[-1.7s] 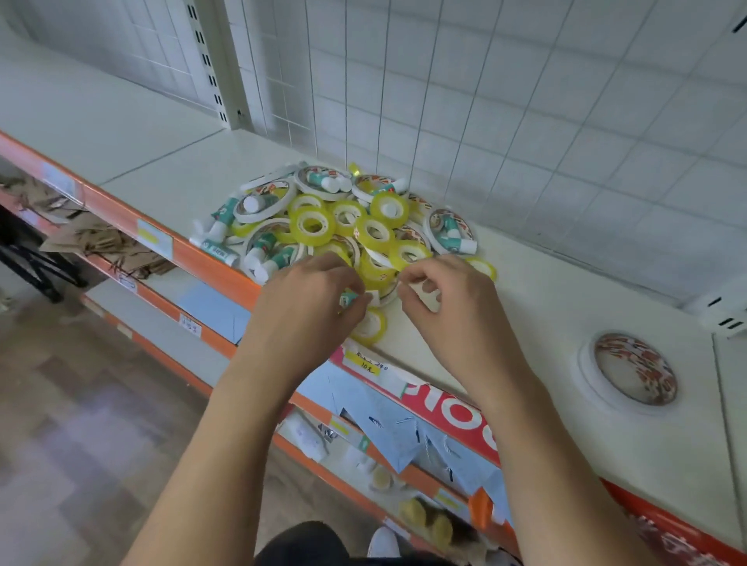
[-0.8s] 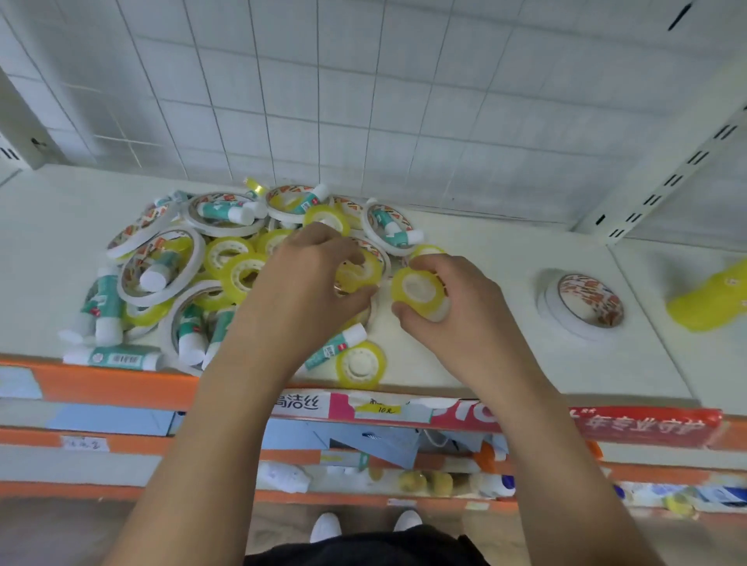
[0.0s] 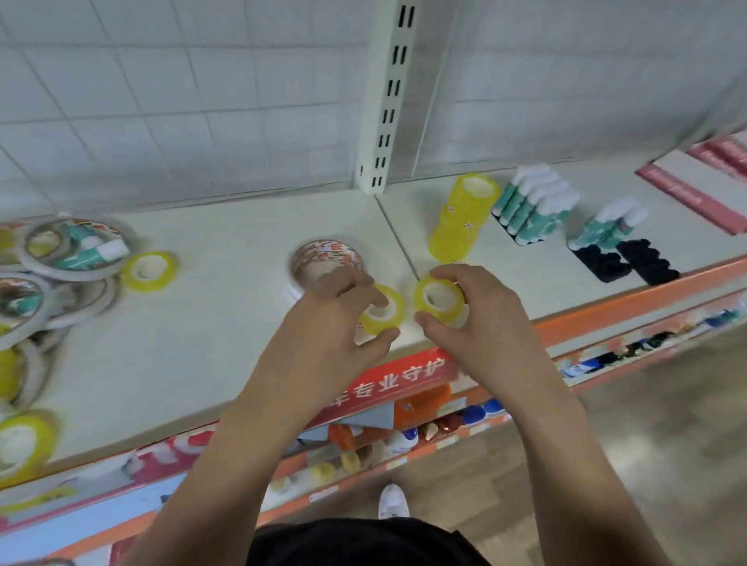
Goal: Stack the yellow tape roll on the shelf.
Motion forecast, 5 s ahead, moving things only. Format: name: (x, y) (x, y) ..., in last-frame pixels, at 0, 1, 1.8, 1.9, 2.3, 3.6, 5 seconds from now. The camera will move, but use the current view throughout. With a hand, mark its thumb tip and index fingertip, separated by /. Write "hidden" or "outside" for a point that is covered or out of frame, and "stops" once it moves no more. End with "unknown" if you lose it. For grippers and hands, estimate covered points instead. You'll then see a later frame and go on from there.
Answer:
yellow tape roll: (381, 309) (492, 283) (480, 279) (480, 277) (492, 284) hidden hidden
yellow tape roll: hidden hidden hidden hidden hidden outside (364, 303)
yellow tape roll: hidden hidden hidden hidden hidden (24, 449) (421, 299)
left hand: (392, 334)/(382, 308) (495, 305)/(475, 256) (468, 301)/(447, 287) (469, 300)/(449, 287) (438, 295)/(422, 274) outside (381, 325)/(368, 286)
right hand: (418, 317)/(430, 274) (483, 312)/(475, 265) (481, 303)/(478, 281) (481, 303)/(475, 277) (464, 289)/(457, 276) outside (409, 317)/(409, 273)

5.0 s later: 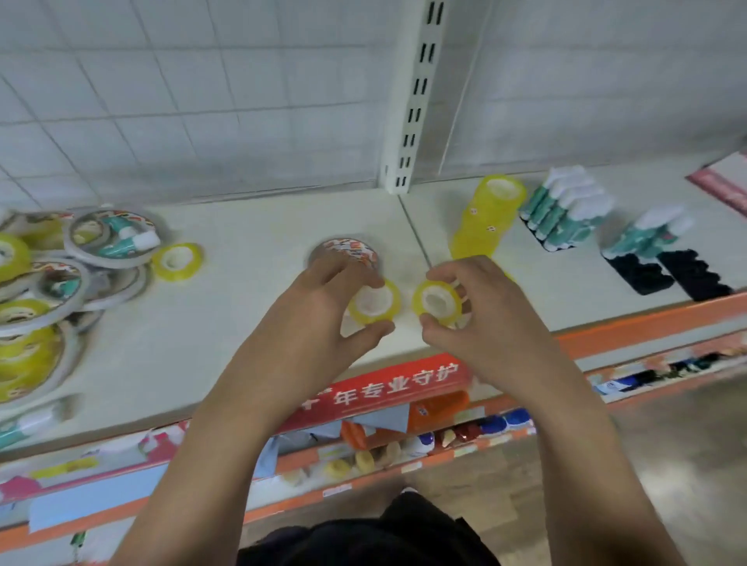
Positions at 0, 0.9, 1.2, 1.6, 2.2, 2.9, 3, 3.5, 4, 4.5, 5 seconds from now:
yellow tape roll: (375, 302) (490, 275) (491, 278) (492, 280) (485, 273) (495, 268) stops
yellow tape roll: (438, 302) (502, 284) (500, 285) (497, 285) (493, 286) hidden hidden hidden hidden hidden hidden
yellow tape roll: (7, 256) (7, 256) (7, 256) (7, 256) (7, 256) (7, 256) (7, 256) (7, 256) outside outside outside
left hand: (391, 326)/(381, 286) (513, 293)/(499, 253) (510, 304)/(484, 246) (505, 301)/(488, 277) (490, 293)/(479, 282) (335, 323)/(327, 309) (277, 340)/(269, 323) (7, 373)/(10, 352) outside outside outside
right hand: (422, 320)/(425, 275) (502, 303)/(499, 262) (500, 304)/(499, 277) (497, 308)/(511, 297) (490, 299)/(499, 280) (367, 324)/(365, 301) (304, 336)/(304, 308) (33, 372)/(45, 348) outside outside outside

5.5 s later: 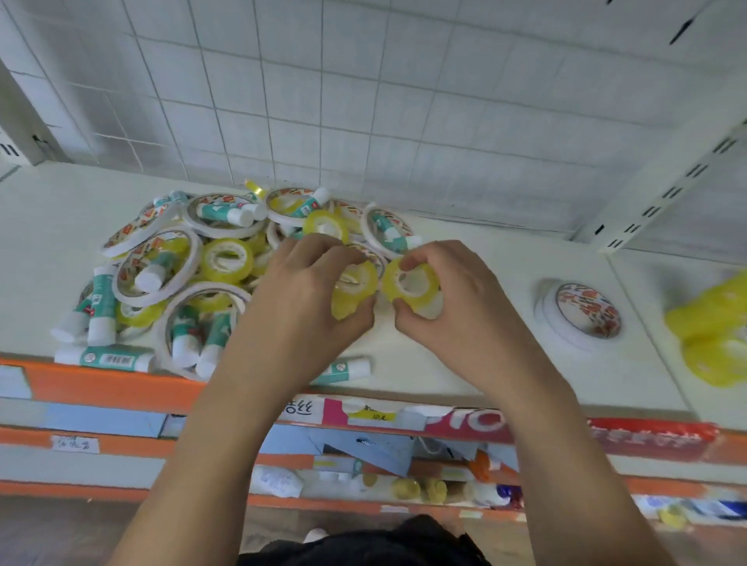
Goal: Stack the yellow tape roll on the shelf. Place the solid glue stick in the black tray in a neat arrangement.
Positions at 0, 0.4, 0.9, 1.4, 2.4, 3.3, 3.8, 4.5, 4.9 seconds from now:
yellow tape roll: (354, 281) (557, 322) (725, 345) outside outside outside stops
yellow tape roll: (411, 284) (590, 337) (745, 358) outside (733, 368) (723, 364) hidden hidden hidden
left hand: (367, 303)/(359, 261) (564, 345)/(565, 306) (737, 367)/(729, 330) outside outside/(733, 354) outside/(718, 358) (704, 368)/(674, 357) (368, 352)/(354, 340) (326, 339)/(316, 330)
right hand: (396, 304)/(403, 268) (583, 357)/(595, 329) outside outside outside outside (733, 403)/(718, 383) (395, 367)/(399, 352) (354, 335)/(357, 326)

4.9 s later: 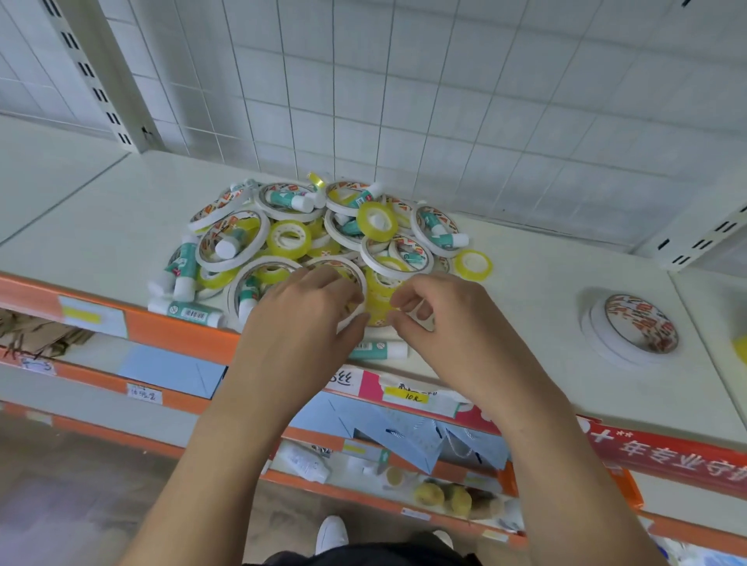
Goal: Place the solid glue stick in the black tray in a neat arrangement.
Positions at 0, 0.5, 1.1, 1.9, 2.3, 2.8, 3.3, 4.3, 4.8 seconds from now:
green and white glue stick: (232, 240) (232, 240) (226, 246) (245, 230) (372, 266) (636, 368) outside outside outside
green and white glue stick: (277, 313) (267, 311) (255, 308) (262, 289) (415, 292) outside outside outside outside
left hand: (363, 314)/(355, 304) (276, 289)/(277, 267) (219, 257)/(219, 231) (236, 240)/(235, 215) (373, 278)/(375, 250) (670, 383)/(670, 361) outside outside outside
right hand: (389, 313)/(392, 305) (315, 293)/(318, 287) (265, 285)/(266, 275) (254, 299)/(262, 283) (395, 293)/(393, 262) (711, 401)/(717, 382) outside outside outside

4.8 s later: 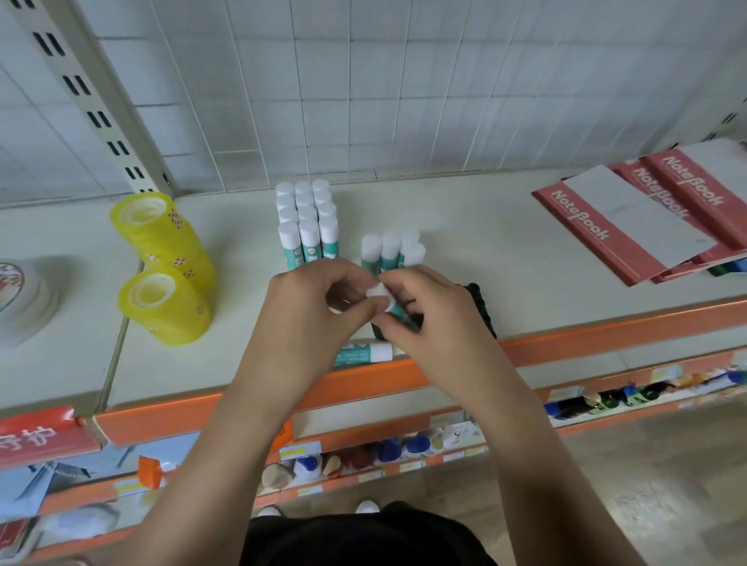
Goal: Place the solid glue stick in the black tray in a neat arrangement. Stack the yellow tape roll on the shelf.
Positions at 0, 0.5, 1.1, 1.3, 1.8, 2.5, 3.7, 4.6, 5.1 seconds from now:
green and white glue stick: (360, 354) (360, 354) (360, 354) (360, 354) (360, 354) (372, 333) (373, 274) (352, 265) hidden
green and white glue stick: (389, 302) (394, 285) (396, 276) (395, 274) (396, 276) (392, 273) (392, 273) (392, 273) hidden
left hand: (383, 301)/(378, 289) (392, 272)/(385, 254) (395, 270)/(394, 259) (393, 262)/(386, 266) (393, 267)/(394, 258) (373, 332)/(374, 327) (371, 269)/(369, 256) (241, 333)/(245, 320) outside
right hand: (373, 309)/(373, 289) (402, 321)/(394, 299) (400, 318)/(394, 303) (399, 319)/(394, 304) (399, 320)/(393, 297) (385, 328)/(388, 333) (392, 320)/(383, 315) (257, 337)/(259, 338) outside

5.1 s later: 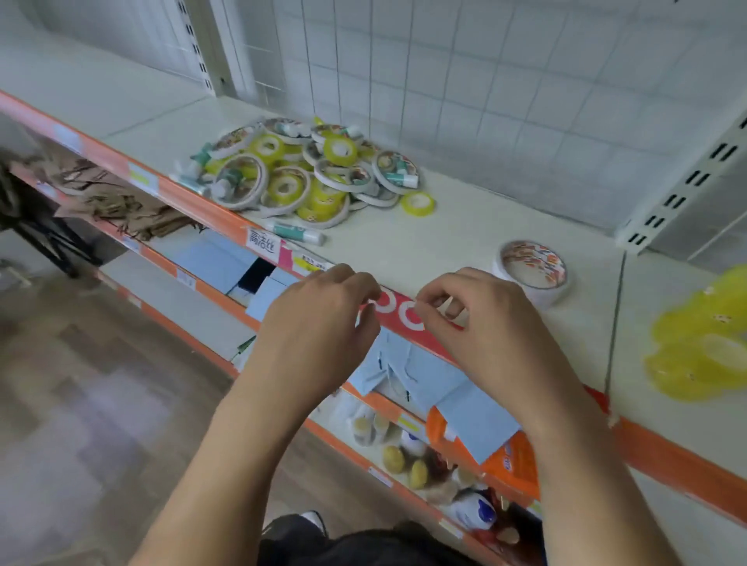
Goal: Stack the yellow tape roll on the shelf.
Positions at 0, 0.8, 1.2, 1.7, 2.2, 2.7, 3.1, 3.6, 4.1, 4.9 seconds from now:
yellow tape roll: (266, 148) (266, 148) (266, 148) (275, 144) (303, 145) (448, 255) (620, 326) (684, 307) (741, 342) (724, 341)
yellow tape roll: (340, 149) (340, 149) (340, 149) (333, 146) (349, 170) (504, 295) (714, 367) (718, 348) (713, 351) (704, 357)
left hand: (371, 299)/(379, 295) (259, 200)/(264, 198) (243, 159)/(251, 159) (267, 145)/(279, 127) (299, 149)/(312, 126) (448, 262)/(471, 241) (634, 345)/(652, 311) (727, 330)/(713, 285) outside outside/(694, 336)
right hand: (417, 302)/(419, 307) (286, 205)/(285, 209) (280, 156)/(279, 157) (308, 142)/(323, 120) (318, 163)/(342, 136) (465, 284)/(504, 252) (668, 354)/(716, 312) (680, 348)/outside (707, 357)/(728, 359) (698, 364)/(728, 355)

